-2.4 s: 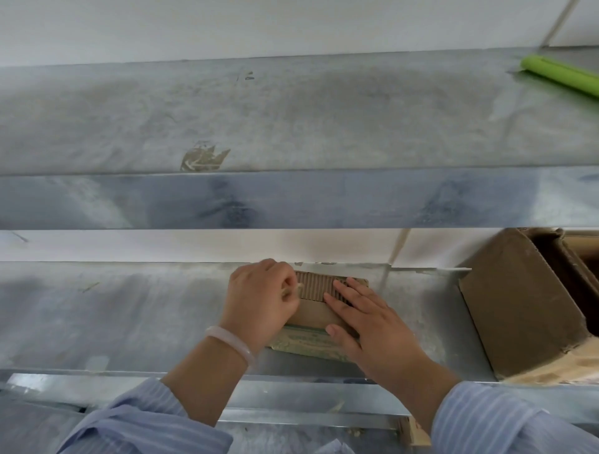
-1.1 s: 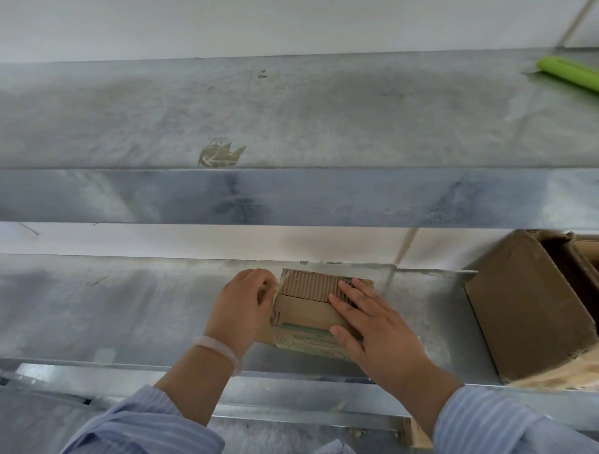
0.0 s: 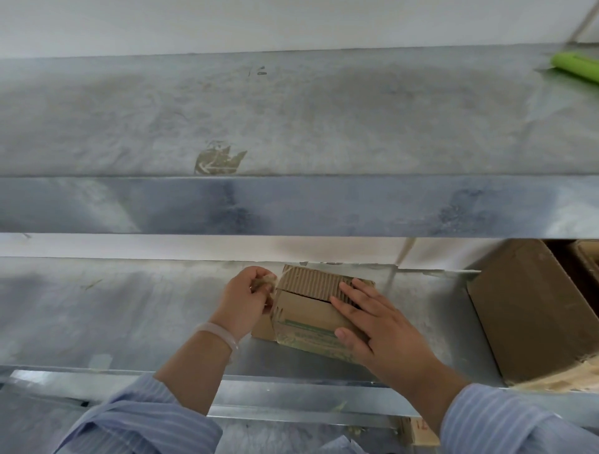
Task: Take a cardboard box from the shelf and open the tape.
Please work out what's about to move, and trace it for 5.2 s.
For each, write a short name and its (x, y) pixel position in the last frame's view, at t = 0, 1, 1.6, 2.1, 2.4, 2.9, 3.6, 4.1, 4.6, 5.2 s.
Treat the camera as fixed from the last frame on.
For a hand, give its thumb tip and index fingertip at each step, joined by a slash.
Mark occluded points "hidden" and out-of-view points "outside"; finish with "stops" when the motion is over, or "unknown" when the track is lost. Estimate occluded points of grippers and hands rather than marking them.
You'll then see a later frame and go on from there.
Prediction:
small cardboard box with white labels: (318, 312) (334, 321) stops
crumpled strip of clear tape: (265, 282) (281, 299) (285, 297) (288, 290) (291, 288) (291, 297) (279, 299) (280, 309) (285, 301) (288, 310)
left hand: (265, 286)/(274, 282) (292, 313)/(290, 298) (278, 300)/(289, 298) (299, 290)/(300, 280) (297, 282)/(295, 284) (291, 280)/(293, 287) (279, 291)/(280, 289) (291, 314)/(292, 297) (293, 303)/(296, 299) (282, 306)/(291, 297)
right hand: (338, 326)/(330, 292) (305, 335)/(299, 285) (306, 334)/(296, 286) (306, 338)/(295, 288) (306, 340)/(301, 293) stops

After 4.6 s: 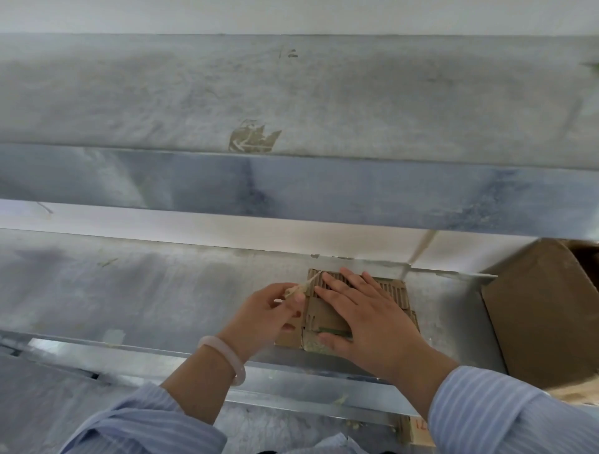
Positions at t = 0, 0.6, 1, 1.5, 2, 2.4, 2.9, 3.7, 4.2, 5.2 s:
crumpled strip of clear tape: (297, 291) (298, 300) (296, 296) (297, 307) (297, 301) (299, 306) (300, 308) (299, 309) (302, 305) (297, 312)
left hand: (305, 294)/(307, 290) (293, 296)/(301, 288) (292, 297)/(291, 296) (299, 301)/(297, 285) (299, 300)/(292, 302) (297, 302)/(299, 301) (304, 308)/(304, 308) (296, 301)/(303, 305) (305, 309)/(311, 305) (298, 313)/(301, 310)
right hand: (315, 331)/(313, 282) (314, 332)/(312, 282) (314, 331)/(312, 282) (315, 331)/(312, 280) (315, 332)/(313, 282) (314, 333)/(313, 283) (315, 335)/(313, 284) (314, 335)/(313, 284) (319, 336)/(313, 284) (328, 339)/(314, 289)

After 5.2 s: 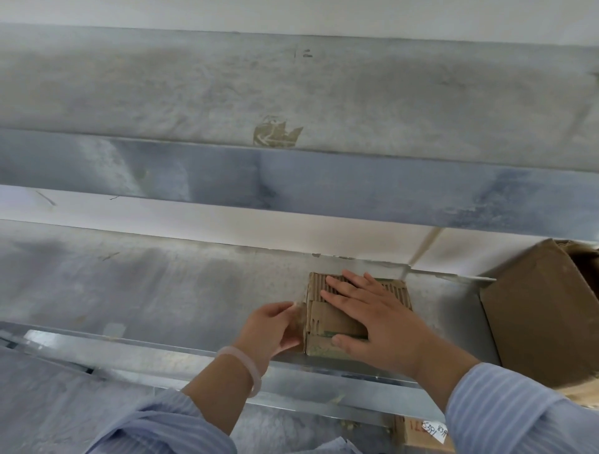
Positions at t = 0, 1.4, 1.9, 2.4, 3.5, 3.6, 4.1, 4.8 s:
small cardboard box with white labels: (348, 318) (349, 319) (350, 318) (348, 317) (351, 313) (353, 312) (359, 308) (359, 312)
crumpled strip of clear tape: (299, 310) (296, 310) (299, 307) (298, 309) (294, 305) (296, 305) (311, 304) (305, 304)
left hand: (300, 310)/(303, 308) (300, 313)/(294, 314) (302, 311)/(303, 308) (306, 319)/(302, 319) (297, 310)/(293, 310) (300, 308)/(293, 307) (307, 296)/(320, 294) (305, 307)/(306, 309)
right hand: (330, 337)/(317, 287) (330, 337)/(316, 287) (331, 336)/(317, 286) (330, 336)/(317, 288) (335, 333)/(323, 282) (338, 336)/(329, 282) (360, 330)/(358, 275) (359, 333)/(359, 278)

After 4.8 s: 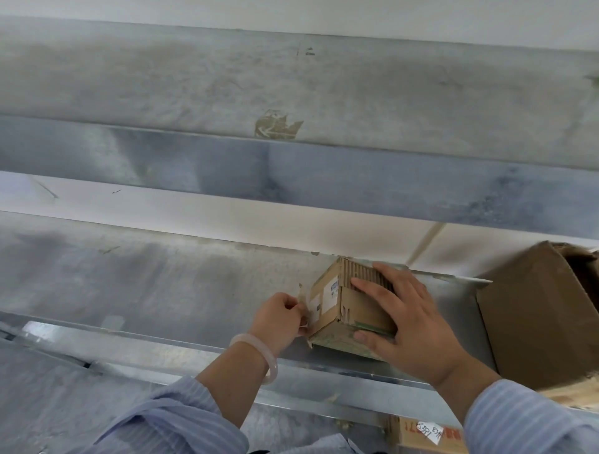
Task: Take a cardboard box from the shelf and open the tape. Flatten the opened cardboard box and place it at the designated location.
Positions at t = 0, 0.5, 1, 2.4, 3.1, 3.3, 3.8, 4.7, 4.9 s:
small cardboard box with white labels: (356, 309) (351, 306) (357, 302) (360, 298) (326, 283) (336, 291) (348, 301) (352, 292) (359, 289)
crumpled strip of clear tape: (302, 301) (303, 301) (306, 290) (251, 253) (252, 266) (252, 270) (253, 278) stops
left hand: (302, 305)/(303, 307) (300, 300)/(299, 305) (304, 290)/(315, 283) (257, 263)/(251, 253) (283, 245)/(289, 232) (298, 263)/(308, 248) (308, 283)/(306, 274) (332, 283)/(319, 230) (289, 270)/(301, 227)
right hand: (355, 330)/(357, 275) (350, 326)/(350, 274) (361, 323)/(366, 269) (367, 308)/(373, 281) (330, 340)/(359, 268) (352, 314)/(371, 266) (381, 305)/(393, 340) (365, 300)/(397, 251) (418, 298)/(424, 250)

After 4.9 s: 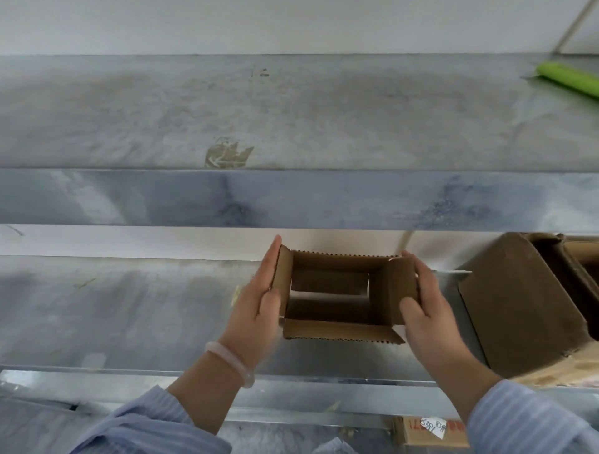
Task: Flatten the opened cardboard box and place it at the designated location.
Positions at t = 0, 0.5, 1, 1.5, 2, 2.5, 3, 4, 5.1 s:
small cardboard box with white labels: (343, 296) (366, 328) (358, 327) (367, 365) (354, 329) stops
left hand: (272, 285)/(279, 241) (301, 355)/(334, 321) (353, 363)/(349, 315) (356, 384)/(358, 346) (356, 344)/(349, 305) (357, 341)/(346, 301) (356, 341)/(346, 297) (355, 365)/(331, 316) (325, 338)/(297, 306)
right hand: (401, 298)/(400, 251) (441, 290)/(399, 303) (413, 362)/(421, 366) (420, 416)/(434, 424) (400, 343)/(406, 309) (360, 334)/(366, 303) (360, 323)/(365, 289) (364, 359)/(376, 315) (386, 341)/(399, 300)

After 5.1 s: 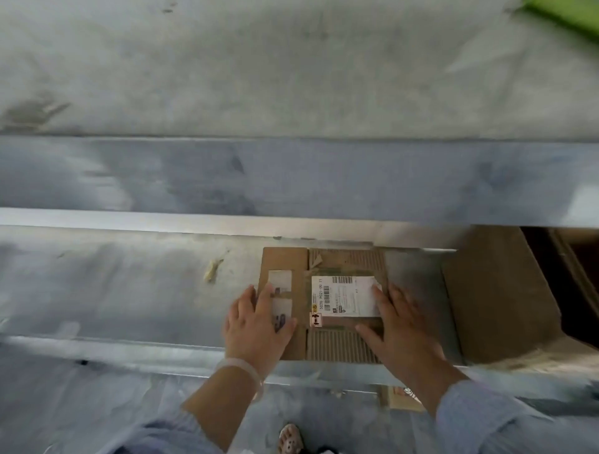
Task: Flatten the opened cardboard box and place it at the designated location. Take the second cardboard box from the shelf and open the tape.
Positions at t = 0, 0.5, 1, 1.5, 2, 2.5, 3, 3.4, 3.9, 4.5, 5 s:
small cardboard box with white labels: (323, 304) (319, 324) (166, 337) outside outside outside outside outside hidden hidden hidden
left hand: (294, 315)/(269, 282) (273, 335)/(276, 313) (87, 358)/(79, 335) outside outside outside outside outside (28, 407)/(71, 339) outside/(399, 383) (539, 382)/(536, 295)
right hand: (356, 320)/(376, 279) (362, 329)/(376, 286) (237, 329)/(245, 278) outside outside outside outside outside outside outside (555, 406)/outside

